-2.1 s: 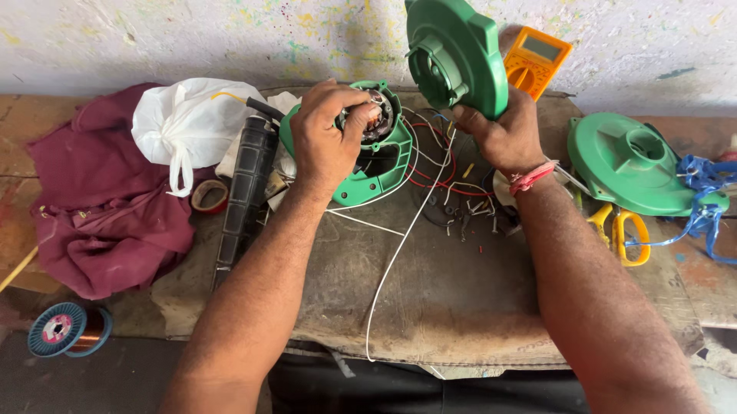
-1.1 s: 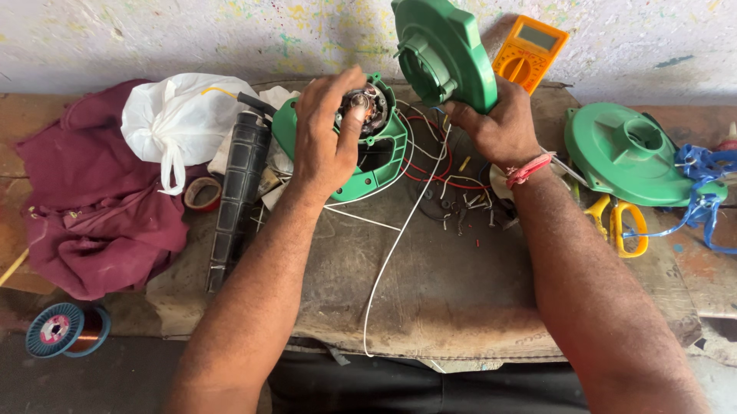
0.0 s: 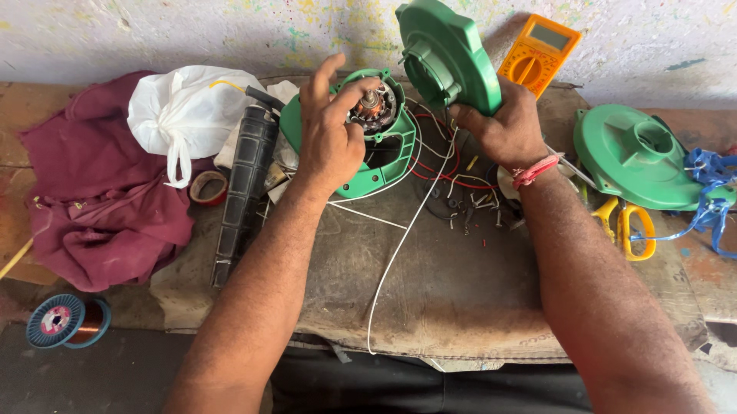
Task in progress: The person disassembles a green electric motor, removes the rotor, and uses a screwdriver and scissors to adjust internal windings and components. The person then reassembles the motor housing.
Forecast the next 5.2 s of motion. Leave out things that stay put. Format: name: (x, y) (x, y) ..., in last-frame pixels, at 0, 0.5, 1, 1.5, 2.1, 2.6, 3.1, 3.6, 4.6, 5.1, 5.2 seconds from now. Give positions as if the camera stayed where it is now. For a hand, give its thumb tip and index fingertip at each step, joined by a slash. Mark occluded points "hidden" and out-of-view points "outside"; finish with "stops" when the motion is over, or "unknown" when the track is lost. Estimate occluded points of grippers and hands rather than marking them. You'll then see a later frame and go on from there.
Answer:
green round blower cover: (448, 55) (455, 49) (541, 61) (644, 114) (650, 123) (638, 123) stops
green motor housing with handle: (354, 137) (351, 137) (332, 139) (336, 139) (340, 140) (343, 139) (344, 143) (362, 111) (372, 102) (334, 86) (336, 79)
copper-wound motor rotor: (372, 105) (355, 106) (355, 106) (355, 106) (355, 106) (355, 106) (379, 110) (405, 95) (390, 128) (378, 165) (385, 162)
left hand: (342, 129)/(372, 91) (337, 123)/(358, 77) (317, 125)/(327, 84) (320, 119)/(331, 95) (324, 121)/(330, 97) (333, 118)/(326, 78) (352, 127)/(349, 80) (360, 117)/(328, 90) (382, 94)/(372, 61) (362, 95)/(361, 67) (362, 90)/(346, 50)
right hand: (457, 110)/(461, 94) (458, 104)/(470, 88) (546, 121)/(572, 110) (620, 167)/(674, 149) (612, 182)/(669, 164) (402, 157)/(419, 112) (366, 128)/(376, 97) (399, 101)/(413, 91) (381, 142)/(391, 125) (375, 188)/(380, 177) (395, 179)/(407, 170)

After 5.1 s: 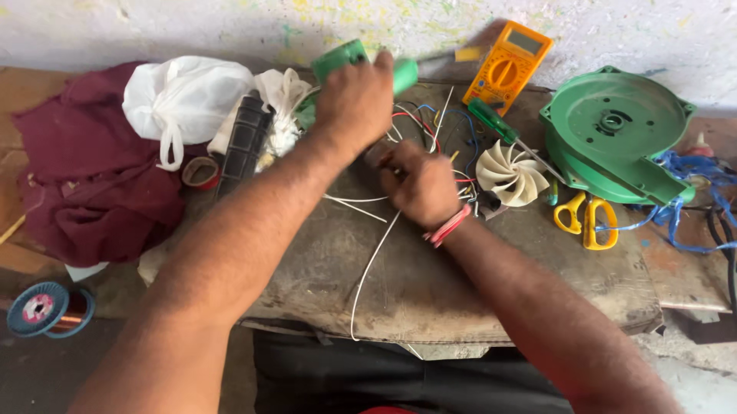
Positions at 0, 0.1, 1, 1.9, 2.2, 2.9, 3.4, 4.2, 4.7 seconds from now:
green motor housing with handle: (351, 83) (353, 76) (347, 122) (338, 112) stops
copper-wound motor rotor: (387, 156) (393, 154) (427, 126) (427, 125) (424, 124) (419, 124) (422, 128) (418, 126) (423, 131)
left hand: (375, 94)/(376, 69) (375, 89)/(364, 52) (324, 83)/(331, 94) (417, 137)/(422, 113) (405, 140)/(406, 105) (391, 132)/(400, 108) (397, 137)/(405, 106) (396, 139)/(404, 106) (398, 142)/(406, 115)
right hand: (383, 177)/(389, 167) (402, 171)/(414, 162) (443, 142)/(453, 131) (470, 113)/(454, 121) (470, 114)/(458, 122) (456, 125)/(449, 126) (433, 154)/(433, 125) (422, 150)/(437, 117) (430, 154)/(432, 133)

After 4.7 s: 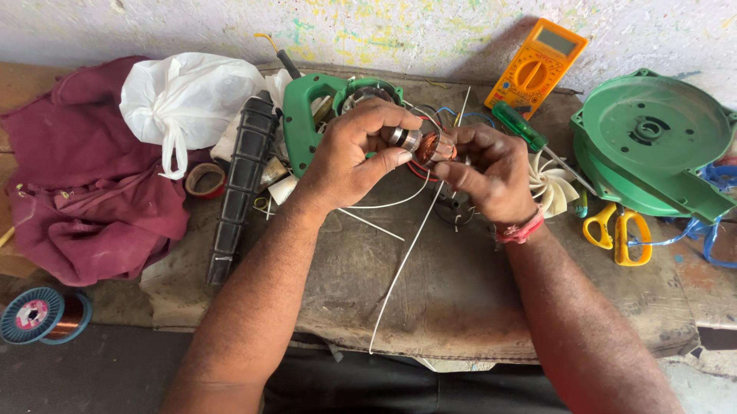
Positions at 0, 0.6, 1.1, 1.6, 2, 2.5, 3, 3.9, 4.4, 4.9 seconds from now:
green motor housing with handle: (335, 120) (335, 120) (335, 120) (335, 120) (335, 120) (335, 120) (349, 131) (347, 132) (347, 131) (361, 124)
copper-wound motor rotor: (434, 146) (433, 149) (430, 147) (434, 156) (433, 155) (438, 160) (497, 129) (485, 138) stops
left hand: (404, 154)/(413, 125) (407, 155)/(415, 123) (407, 151)/(413, 123) (403, 155)/(417, 136) (420, 154)/(411, 134) (410, 168)/(420, 151) (341, 100)/(335, 86) (350, 119)/(340, 103) (355, 121)/(341, 95) (372, 138)/(372, 98)
right hand: (440, 168)/(442, 143) (440, 173)/(446, 144) (429, 164)/(453, 136) (416, 183)/(437, 136) (416, 173)/(442, 136) (419, 178)/(438, 137) (480, 142)/(509, 115) (463, 153)/(503, 144) (496, 125)/(522, 119) (513, 140)/(526, 120)

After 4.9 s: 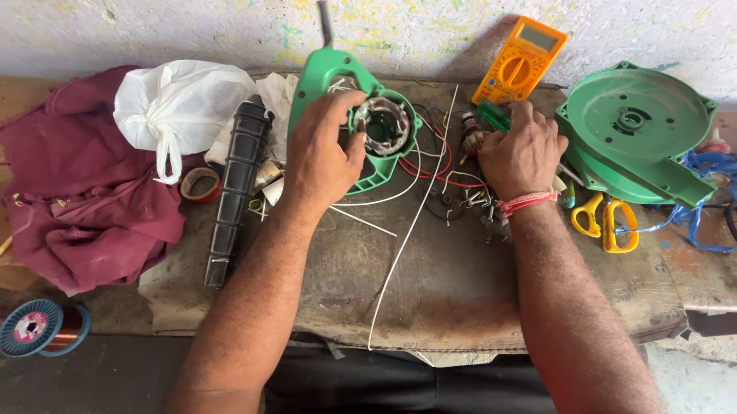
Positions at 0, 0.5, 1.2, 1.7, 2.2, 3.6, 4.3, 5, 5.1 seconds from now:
green motor housing with handle: (351, 123) (359, 118) (356, 111) (355, 107) (352, 102) (386, 115) (382, 112) (384, 123) (386, 125)
green-handled screwdriver: (518, 136) (517, 137) (493, 112) (490, 78) (515, 32) (476, 48) (481, 60) stops
left hand: (362, 137)/(360, 97) (368, 143)/(377, 110) (380, 153)/(378, 97) (398, 167)/(375, 80) (399, 149)/(380, 70) (449, 152)/(422, 104) (432, 132)/(424, 116) (366, 116)/(320, 73) (359, 115)/(326, 78)
right hand: (501, 135)/(513, 115) (506, 142)/(507, 115) (484, 121)/(481, 86) (491, 82)/(559, 31) (539, 31)/outside (487, 67)/outside (510, 45)/outside (503, 69)/(597, 11) (500, 72)/(594, 15)

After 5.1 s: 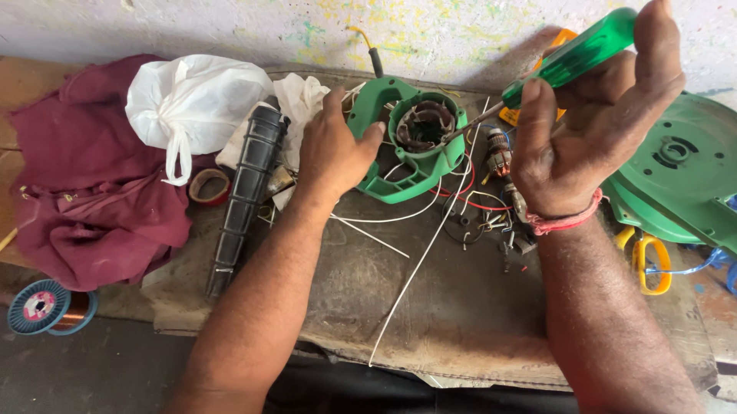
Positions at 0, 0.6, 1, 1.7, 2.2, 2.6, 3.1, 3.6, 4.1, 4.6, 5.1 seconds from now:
green motor housing with handle: (403, 139) (428, 142) (396, 122) (397, 132) (399, 132) (400, 132) (402, 135) (403, 134) (396, 133) (393, 131) (391, 130)
green-handled screwdriver: (511, 98) (534, 91) (520, 92) (514, 98) (511, 100) (502, 118) (503, 125) (518, 106) (490, 94) (491, 84) (490, 85)
left hand: (376, 128)/(345, 86) (401, 121)/(382, 109) (365, 98)/(360, 75) (364, 105)/(363, 105) (364, 104)/(363, 102) (369, 108)/(365, 94) (377, 119)/(364, 100) (376, 118)/(365, 102) (366, 118)/(347, 102) (455, 128)/(466, 95) (466, 113)/(467, 110)
right hand: (532, 100)/(648, 48) (560, 89)/(681, 34) (551, 91)/(669, 38) (532, 95)/(659, 58) (532, 95)/(630, 36) (513, 88)/(586, 60) (611, 69)/(544, 105) (637, 29)/(572, 68) (552, 22)/(513, 29) (537, 22)/(501, 42) (486, 52)/(530, 54)

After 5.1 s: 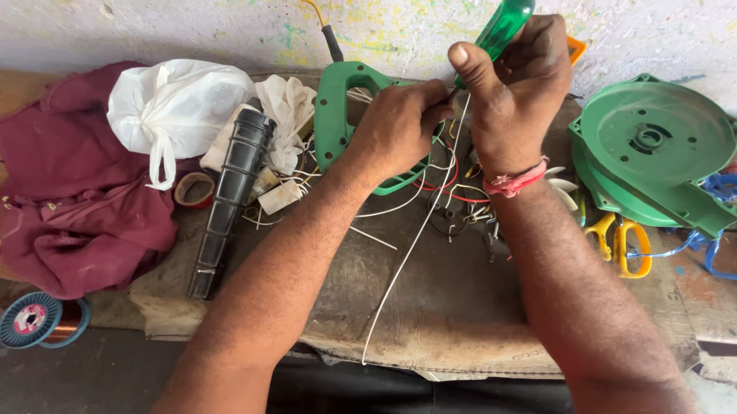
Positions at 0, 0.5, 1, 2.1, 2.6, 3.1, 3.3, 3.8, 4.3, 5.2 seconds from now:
green-handled screwdriver: (464, 78) (458, 76) (466, 66) (455, 80) (467, 84) (466, 71) (456, 82) (448, 81) (450, 68) (446, 64)
left hand: (444, 107)/(445, 104) (448, 110)/(443, 102) (448, 114)/(442, 104) (452, 117)/(442, 107) (444, 122)/(447, 108) (447, 113)/(448, 102) (449, 113)/(444, 105) (445, 113)/(440, 108) (447, 115)/(437, 108) (446, 111)/(426, 108)
right hand: (459, 46)/(500, 47) (472, 59)/(482, 33) (443, 64)/(481, 61) (487, 70)/(488, 45) (527, 15)/(473, 53) (535, 10)/(478, 22) (527, 36)/(476, 35) (525, 35)/(467, 48) (455, 64)/(459, 46) (429, 69)/(458, 50)

